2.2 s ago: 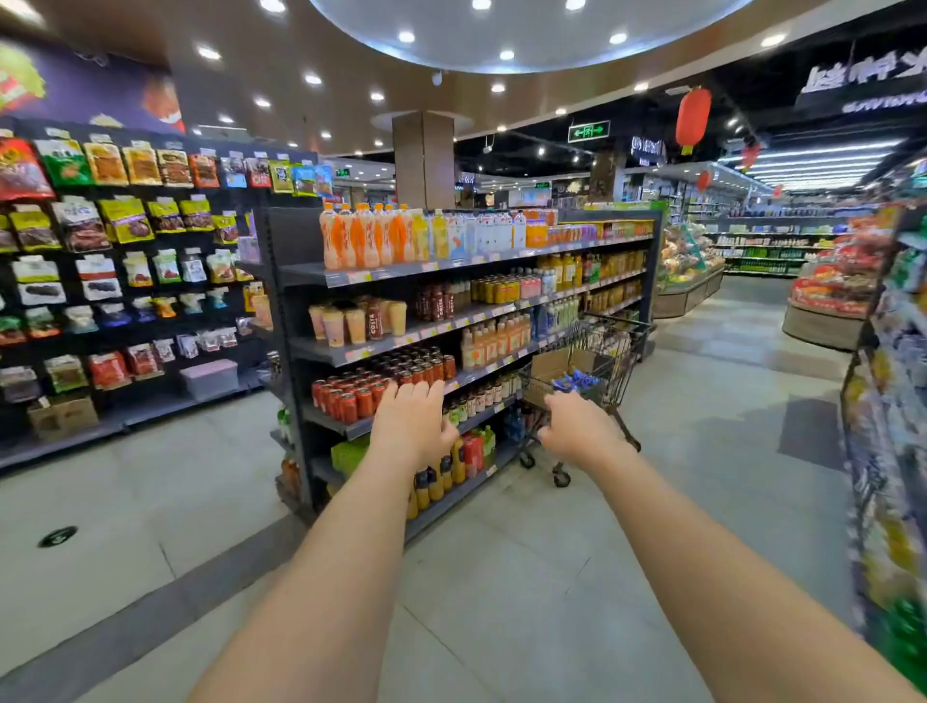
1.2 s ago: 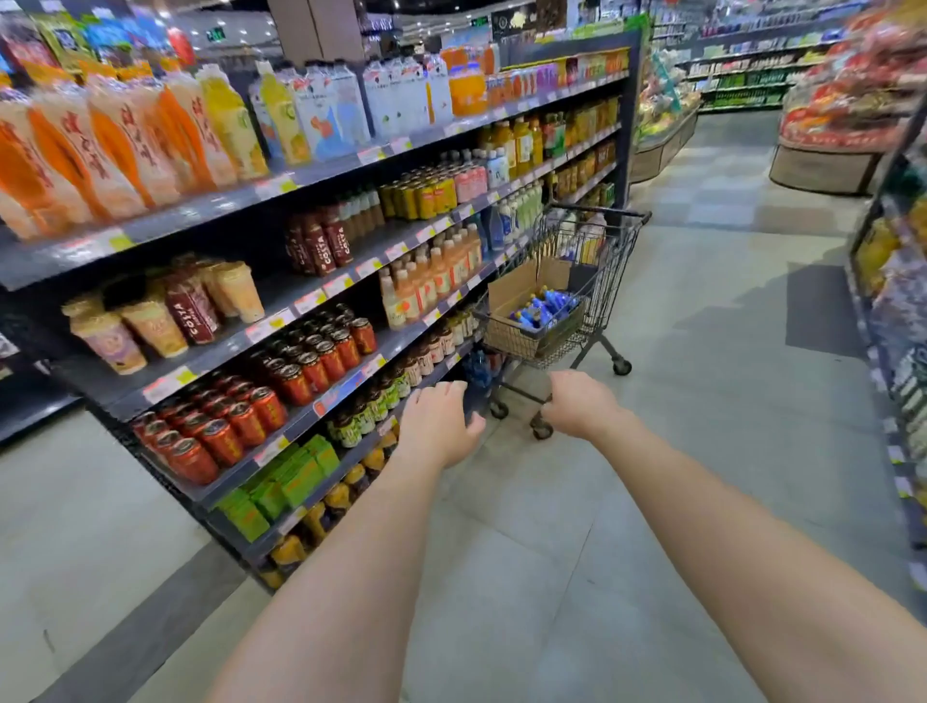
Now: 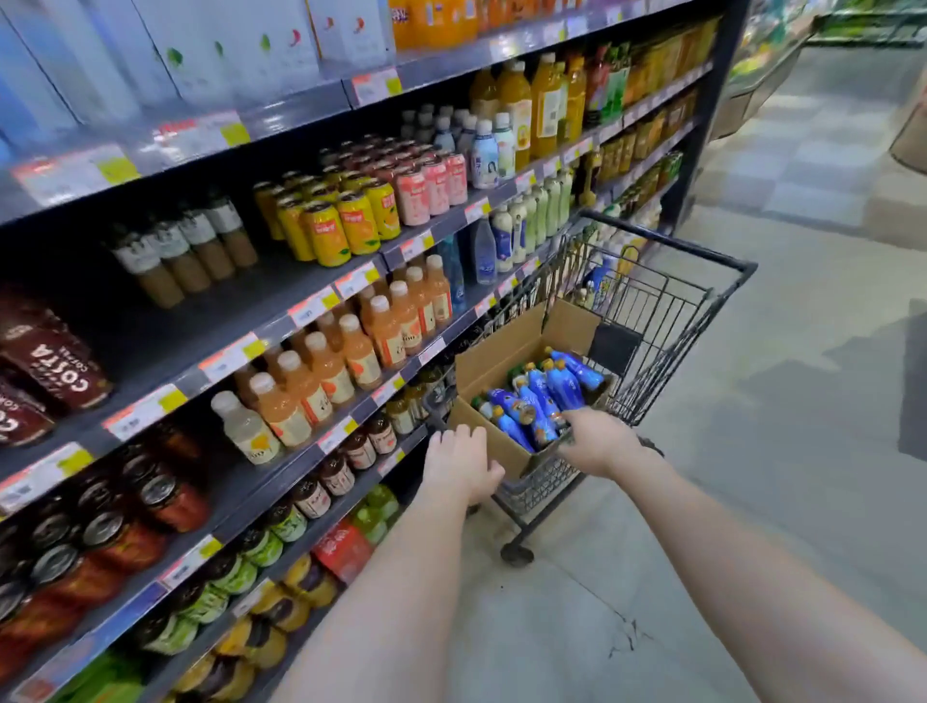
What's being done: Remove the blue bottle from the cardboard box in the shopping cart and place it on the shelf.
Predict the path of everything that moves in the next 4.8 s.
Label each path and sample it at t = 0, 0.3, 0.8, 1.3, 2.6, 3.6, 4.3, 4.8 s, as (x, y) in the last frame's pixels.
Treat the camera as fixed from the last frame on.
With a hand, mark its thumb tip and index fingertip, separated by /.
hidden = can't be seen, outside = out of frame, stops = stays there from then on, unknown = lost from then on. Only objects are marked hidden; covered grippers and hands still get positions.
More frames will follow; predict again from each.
blue bottle with gold cap: (510, 404) (510, 404) (510, 404) (510, 404) (505, 398) (499, 350) (465, 367) (395, 510)
blue bottle with gold cap: (511, 431) (511, 431) (511, 431) (511, 431) (513, 424) (491, 375) (469, 417) (382, 591)
left hand: (496, 460)/(476, 440) (503, 407)/(484, 401) (491, 384)/(469, 386) (496, 399)/(470, 408) (525, 425)/(502, 421) (498, 368)/(475, 371) (451, 394)/(448, 415) (382, 557)/(350, 573)
right hand: (560, 446)/(567, 440) (566, 402)/(573, 395) (522, 376)/(528, 369) (510, 378)/(513, 377) (501, 402)/(499, 392) (500, 353)/(492, 349) (468, 378)/(449, 363) (396, 538)/(364, 507)

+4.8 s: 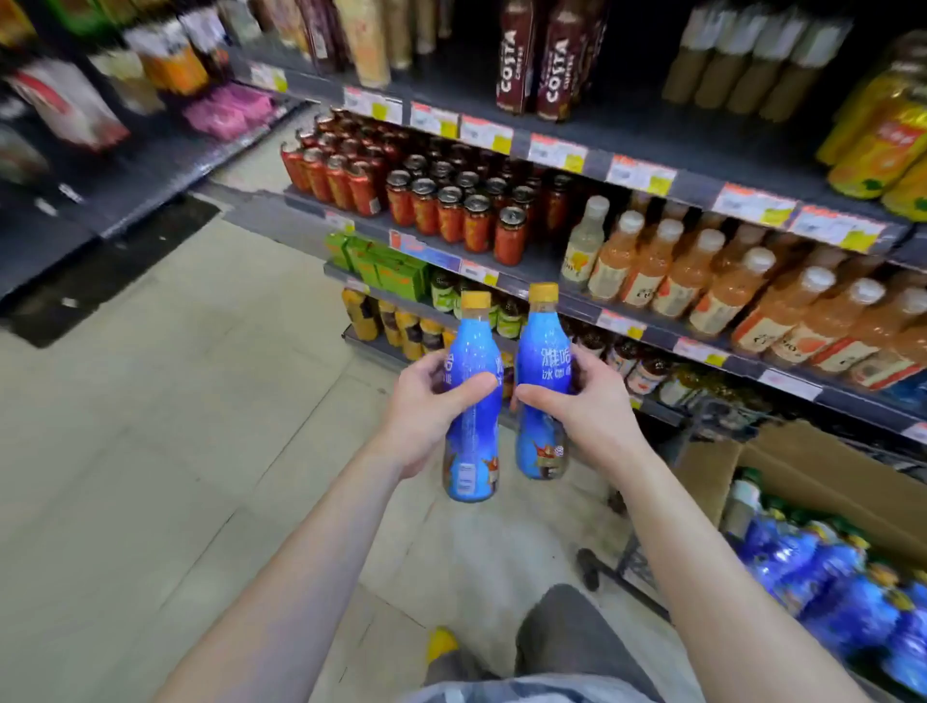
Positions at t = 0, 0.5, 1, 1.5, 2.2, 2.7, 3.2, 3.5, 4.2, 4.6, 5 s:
blue bottle with gold cap: (543, 384) (484, 252) (444, 117) (397, 46) (412, 5) (432, 8) (457, 3) outside stops
blue bottle with gold cap: (472, 399) (416, 265) (392, 136) (343, 79) (329, 35) (342, 30) (339, 22) (347, 28) (412, 9) (440, 3) (464, 1)
left hand: (494, 385)/(478, 367) (437, 257)/(417, 231) (409, 130)/(392, 112) (361, 75)/(359, 57) (350, 38)/(355, 11) (358, 29)/(366, 11) (353, 17)/(362, 1) (362, 28)/(367, 5) (433, 4)/outside (455, 14)/outside (470, 28)/(459, 9)
right hand: (518, 395)/(536, 356) (464, 261)/(486, 224) (426, 128)/(449, 98) (381, 56)/(409, 30) (394, 8)/outside (411, 45)/(450, 17) (433, 36)/(473, 15) (436, 32)/(475, 16) (411, 50)/(432, 22) (437, 41)/(465, 2) (460, 39)/(488, 4)

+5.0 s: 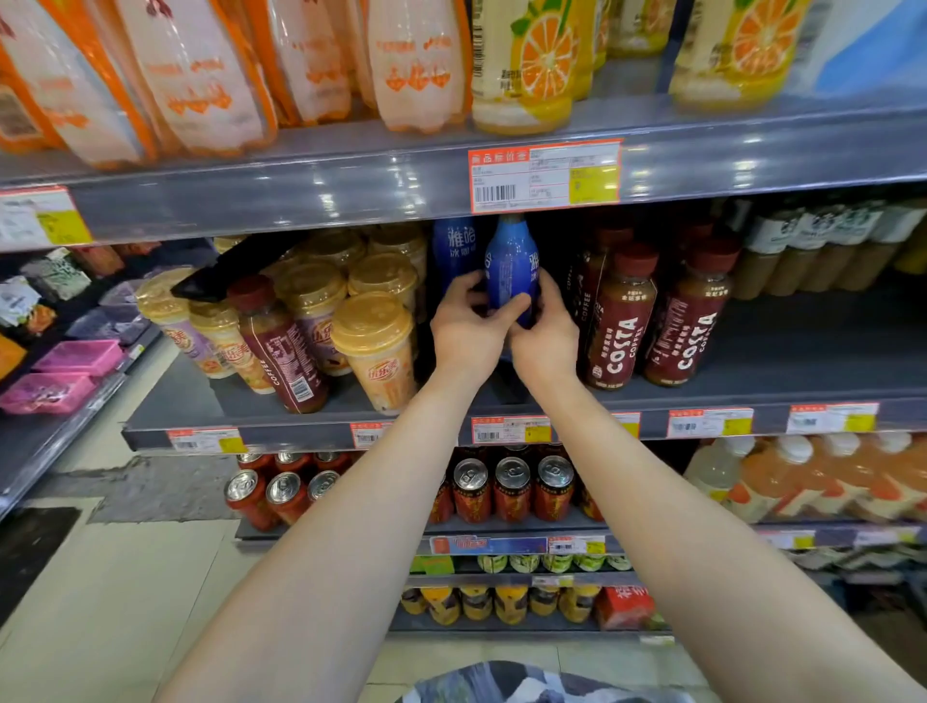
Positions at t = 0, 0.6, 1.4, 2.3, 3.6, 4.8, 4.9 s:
blue bottle with gold cap: (511, 280) (510, 264) (513, 255) (512, 264) stops
left hand: (522, 302)/(485, 279) (510, 288)/(483, 261) (498, 288)/(484, 265) (499, 403)/(495, 365) outside outside outside
right hand: (507, 316)/(529, 268) (505, 303)/(525, 261) (505, 292)/(521, 258) (550, 405)/(545, 372) outside outside outside

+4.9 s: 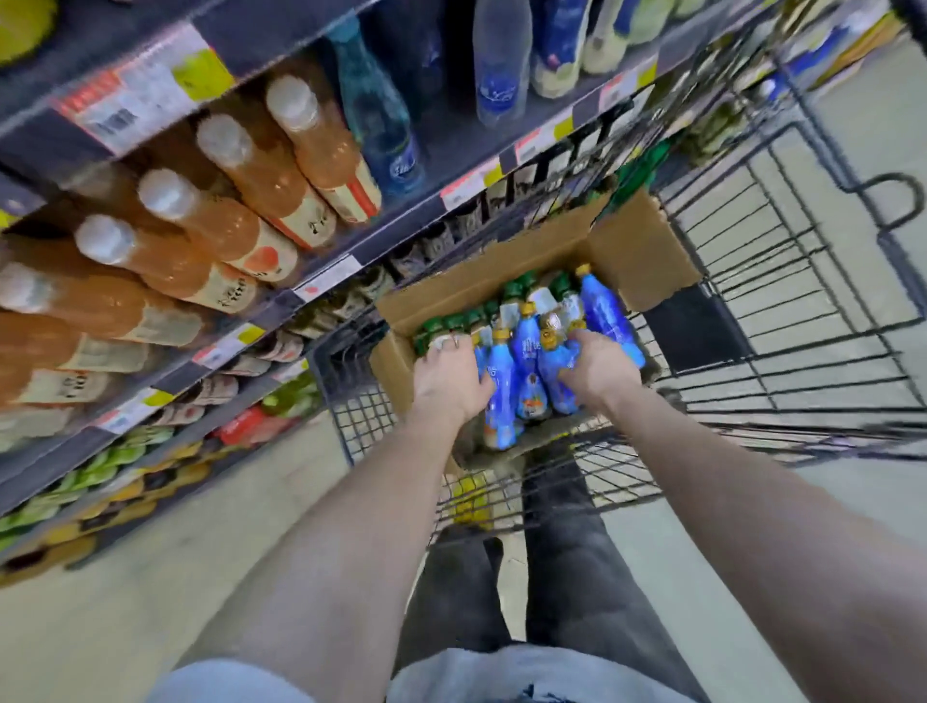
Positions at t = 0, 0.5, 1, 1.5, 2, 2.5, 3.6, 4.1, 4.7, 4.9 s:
blue bottle with gold cap: (556, 371) (556, 371) (552, 367) (531, 376) (453, 438) outside hidden hidden outside outside
blue bottle with gold cap: (500, 391) (500, 391) (497, 384) (478, 384) (391, 422) (189, 649) outside outside outside outside
left hand: (488, 374)/(465, 352) (521, 379)/(487, 361) (518, 386)/(484, 378) (503, 382)/(462, 371) (417, 439)/(371, 408) outside/(123, 648) unknown
right hand: (564, 370)/(571, 343) (547, 388)/(557, 334) (548, 385)/(555, 344) (524, 389)/(535, 361) (440, 447)/(452, 408) outside/(252, 681) unknown

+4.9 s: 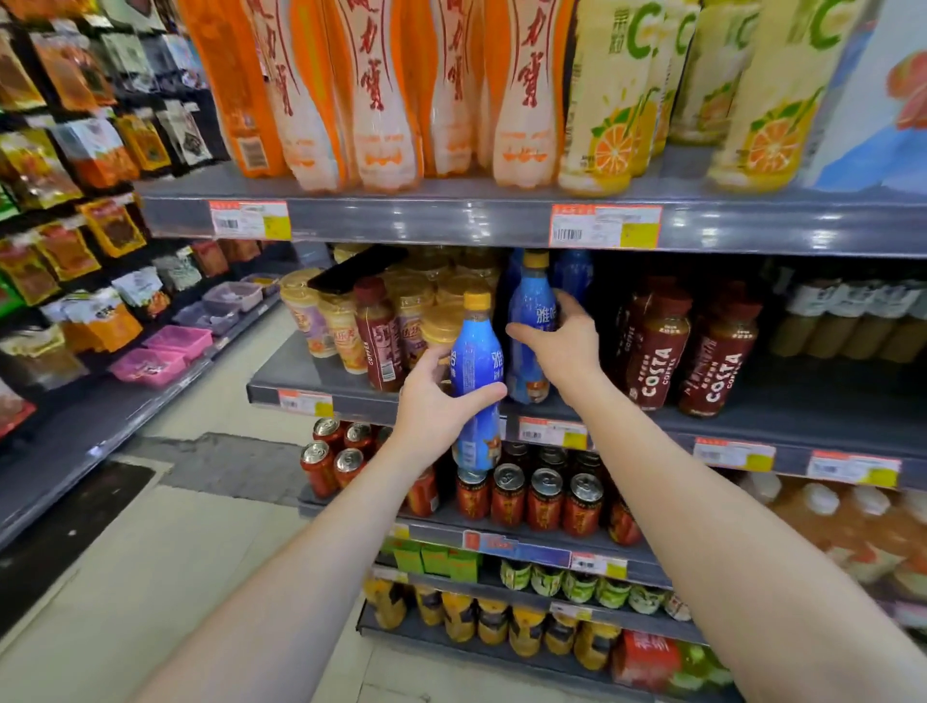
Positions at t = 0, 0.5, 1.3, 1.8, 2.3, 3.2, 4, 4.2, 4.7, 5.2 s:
blue bottle with gold cap: (530, 328) (533, 306) (528, 299) stops
blue bottle with gold cap: (477, 384) (474, 379) (480, 374) (483, 372) (560, 343) (573, 313) (572, 303) (570, 305) (579, 313) (579, 313)
left hand: (504, 390)/(465, 348) (498, 392)/(470, 346) (504, 383)/(474, 337) (507, 384)/(478, 334) (589, 350)/(551, 308) (573, 337)/(547, 319) (564, 324)/(550, 314) (555, 334)/(543, 317) (560, 395)/(553, 374) (633, 563)/(613, 512)
right hand: (506, 327)/(539, 295) (503, 327)/(537, 308) (505, 323)/(537, 309) (507, 320)/(537, 303) (574, 392)/(561, 339) (560, 353)/(583, 315) (559, 340)/(583, 308) (560, 343)/(585, 329) (578, 414)/(579, 374) (676, 575)/(680, 553)

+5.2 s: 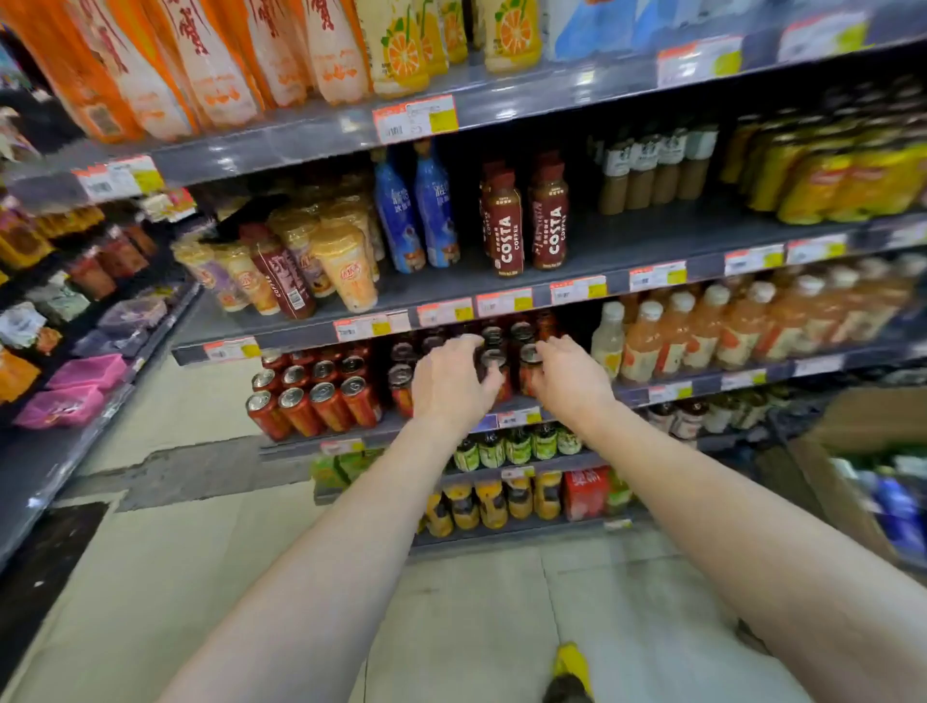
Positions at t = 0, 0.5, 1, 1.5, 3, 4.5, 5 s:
blue bottle with gold cap: hidden (901, 513) (901, 513) (901, 513) (895, 505) outside outside
left hand: (496, 360)/(482, 336) (698, 509)/(671, 477) outside outside (920, 520)/(857, 483) outside outside
right hand: (538, 370)/(542, 358) (764, 538)/(758, 504) outside outside outside outside outside

